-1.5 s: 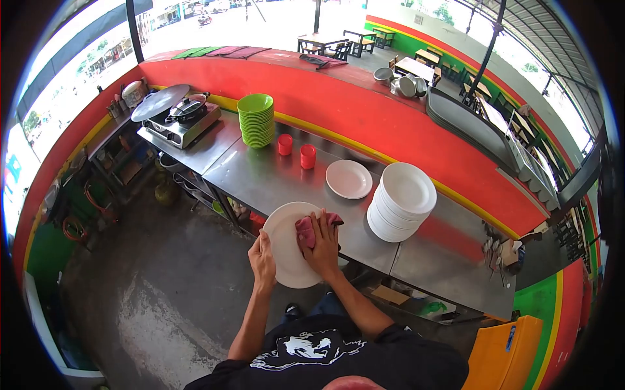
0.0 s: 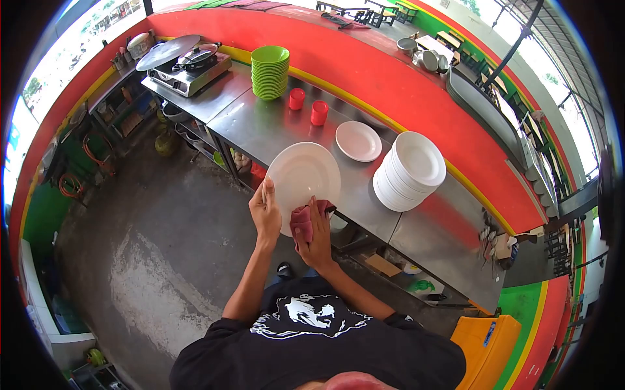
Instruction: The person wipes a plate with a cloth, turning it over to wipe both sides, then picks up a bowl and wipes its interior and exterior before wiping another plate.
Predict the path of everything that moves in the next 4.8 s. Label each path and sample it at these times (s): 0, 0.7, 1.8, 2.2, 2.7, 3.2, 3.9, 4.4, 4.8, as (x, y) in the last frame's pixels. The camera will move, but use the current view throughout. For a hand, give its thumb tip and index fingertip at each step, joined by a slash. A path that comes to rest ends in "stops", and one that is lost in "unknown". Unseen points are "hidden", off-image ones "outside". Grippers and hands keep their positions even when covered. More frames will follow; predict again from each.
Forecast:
pink and black cloth: (307, 219) (314, 204) (334, 193) (324, 192) (323, 202) (325, 199) (297, 215) (343, 185) (359, 208)
white plate: (303, 187) (299, 228) (298, 202) (302, 219) (302, 225) (300, 218) (306, 196) (295, 206) (301, 214)
left hand: (268, 180)/(275, 175) (293, 200)/(296, 197) (270, 196)/(275, 194) (281, 195)/(285, 193) (288, 205)/(288, 205) (282, 196)/(284, 198) (272, 182)/(280, 182) (257, 185)/(269, 188) (265, 189)/(271, 178)
right hand: (297, 230)/(314, 202) (311, 205)/(309, 180) (323, 193)/(337, 178) (319, 195)/(323, 172) (318, 208)/(320, 179) (318, 206)/(324, 179) (287, 228)/(296, 191) (334, 187)/(341, 164) (366, 213)/(350, 201)

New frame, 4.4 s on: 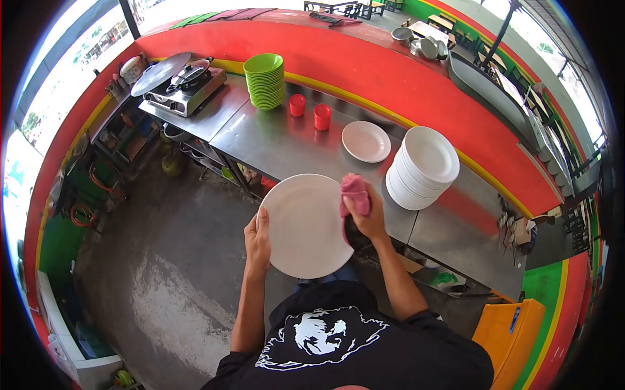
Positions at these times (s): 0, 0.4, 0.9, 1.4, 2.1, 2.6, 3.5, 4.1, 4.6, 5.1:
pink and black cloth: (354, 198) (374, 221) (382, 210) (329, 181) (364, 134) (376, 145) (396, 180) (444, 181) (455, 179) (456, 178)
white plate: (307, 225) (313, 234) (327, 234) (325, 211) (344, 162) (341, 140) (373, 149) (418, 155) (428, 158) (432, 155)
left hand: (264, 209)/(278, 208) (274, 211)/(279, 198) (268, 224)/(293, 238) (294, 185)/(301, 204) (315, 138)/(331, 152) (312, 112)/(322, 134) (362, 109)/(376, 101) (403, 123)/(411, 116) (414, 129)/(417, 119) (416, 130)/(414, 119)
right hand: (346, 201)/(350, 176) (381, 226)/(364, 214) (398, 195)/(390, 199) (321, 187)/(323, 166) (360, 137)/(360, 124) (378, 138)/(375, 138) (396, 173)/(411, 176) (445, 175)/(445, 178) (456, 173)/(454, 176) (456, 173)/(457, 177)

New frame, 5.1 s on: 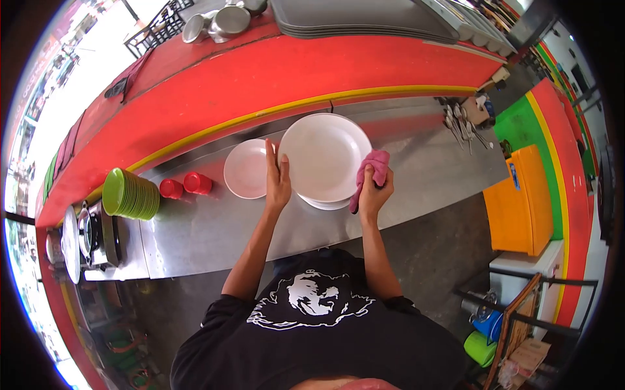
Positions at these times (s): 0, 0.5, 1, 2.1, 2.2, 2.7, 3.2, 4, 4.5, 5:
pink and black cloth: (372, 171) (355, 218) (272, 199) (266, 221) (258, 208) (197, 217) (198, 202) (187, 203) (211, 192) (194, 199)
white plate: (251, 169) (251, 169) (251, 169) (236, 199) (229, 208) (212, 209) (186, 207) (199, 220) (193, 216) (204, 215)
left hand: (284, 155)/(273, 136) (257, 186)/(248, 171) (241, 185)/(223, 182) (209, 203)/(209, 194) (204, 204)/(211, 200) (180, 201)/(192, 199) (156, 203)/(170, 208) (168, 207)/(180, 211) (166, 204)/(177, 205) (172, 197)/(185, 201)
right hand: (368, 166)/(373, 165) (350, 211)/(366, 203) (264, 192)/(277, 183) (263, 211)/(270, 207) (254, 201)/(264, 195) (191, 234)/(189, 210) (198, 214)/(196, 184) (180, 214)/(186, 183) (203, 196)/(215, 170) (187, 208)/(187, 178)

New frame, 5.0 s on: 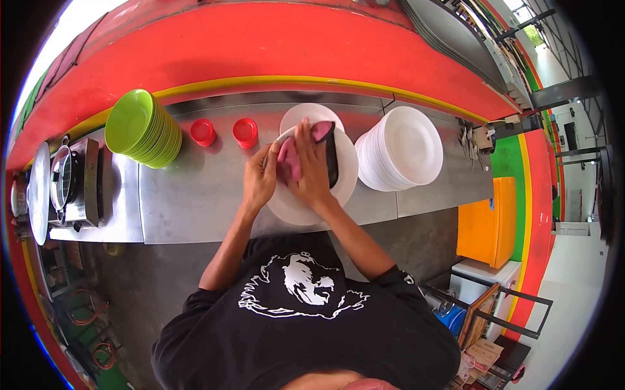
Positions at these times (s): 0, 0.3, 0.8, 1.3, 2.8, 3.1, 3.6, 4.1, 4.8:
pink and black cloth: (305, 153) (334, 141) (374, 174) (339, 152) (337, 149) (349, 168) (286, 174) (332, 203) (443, 209)
white plate: (311, 175) (295, 157) (308, 183) (305, 179) (296, 182) (295, 176) (297, 205) (300, 194) (399, 175)
left hand: (275, 144)/(281, 153) (253, 139)/(260, 149) (261, 141)/(279, 141) (281, 169)/(278, 179) (257, 176)/(258, 193) (243, 174)/(250, 193) (269, 175)/(277, 191) (240, 184)/(246, 200) (378, 165)/(373, 128)
right hand: (284, 163)/(302, 126) (325, 142)/(334, 129) (384, 188)/(365, 169) (328, 157)/(330, 144) (333, 145)/(328, 139) (351, 163)/(342, 156) (280, 181)/(281, 159) (358, 176)/(325, 181) (436, 199)/(438, 199)

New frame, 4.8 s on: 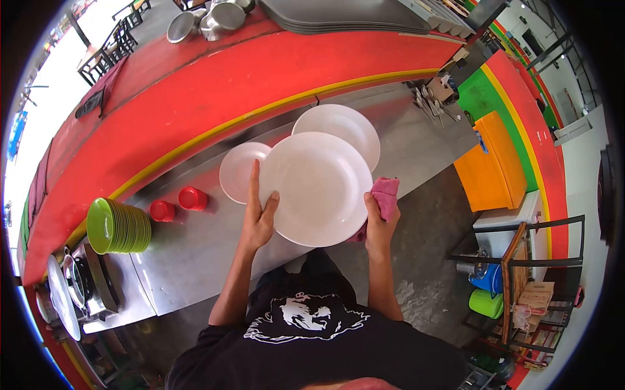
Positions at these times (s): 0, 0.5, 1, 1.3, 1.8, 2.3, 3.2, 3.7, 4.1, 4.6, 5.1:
pink and black cloth: (382, 201) (389, 173) (386, 167) (382, 188) (289, 183) (278, 173) (276, 221) (227, 222) (219, 242) (243, 256) (267, 239)
white plate: (315, 188) (335, 162) (333, 144) stops
white plate: (244, 173) (244, 173) (244, 173) (244, 173) (244, 173) (248, 171) (237, 212) (248, 235) (239, 241) (235, 230) (254, 254)
left hand: (275, 193)/(255, 160) (305, 161)/(293, 137) (318, 154)/(290, 139) (297, 167)/(275, 156) (233, 201)/(229, 195) (224, 180)/(218, 179) (209, 226)/(214, 219) (210, 228)/(222, 222) (193, 234)/(210, 228) (190, 240)/(208, 230) (212, 277)/(225, 263)
right hand: (368, 194)/(372, 193) (379, 169)/(383, 168) (379, 162)/(383, 157) (370, 185)/(375, 175) (281, 181)/(281, 182) (270, 172)/(281, 157) (271, 217)/(273, 215) (216, 235)/(222, 206) (214, 266)/(200, 234) (238, 276)/(230, 242) (263, 260)/(256, 227)

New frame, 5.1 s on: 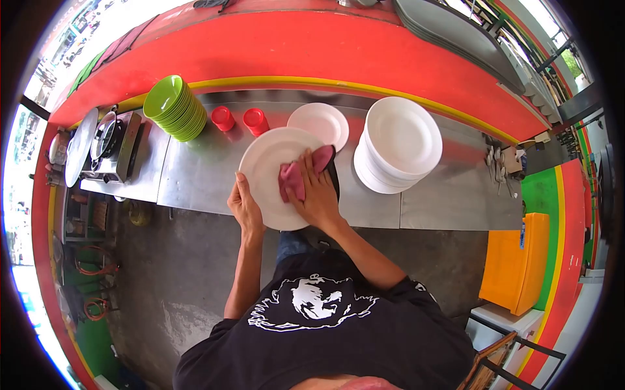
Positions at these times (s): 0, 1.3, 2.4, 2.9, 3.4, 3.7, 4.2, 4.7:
pink and black cloth: (306, 174) (317, 220) (333, 221) (349, 227) (339, 235) (328, 270) (396, 232) (325, 164)
white plate: (286, 178) (282, 233) (288, 237) (314, 240) (346, 256) (318, 225) (332, 250) (276, 188)
left hand: (238, 173)/(256, 171) (238, 247)/(250, 247) (244, 250)/(255, 243) (280, 245)/(283, 233) (310, 236)/(313, 232) (269, 220)/(278, 212) (281, 218)/(304, 211) (221, 187)/(240, 203)
right hand: (290, 190)/(303, 157) (302, 215)/(309, 206) (317, 218)/(325, 206) (339, 228)/(347, 212) (320, 249)/(331, 215) (323, 283)/(323, 256) (403, 231)/(387, 217) (309, 168)/(323, 149)

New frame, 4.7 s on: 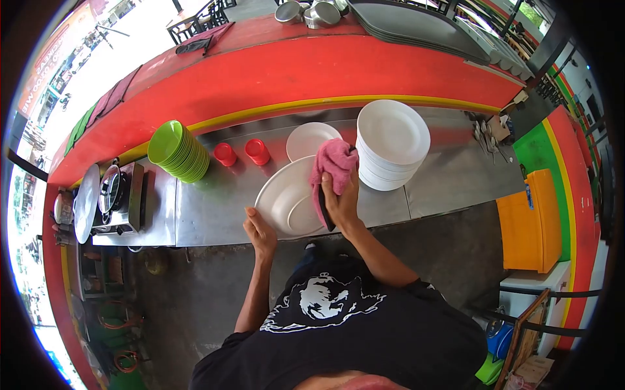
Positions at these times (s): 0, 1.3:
pink and black cloth: (334, 168) (285, 167)
white plate: (296, 199) (309, 189)
left hand: (246, 209)/(264, 221) (261, 177)/(277, 196)
right hand: (322, 174)/(329, 156) (275, 180)/(276, 154)

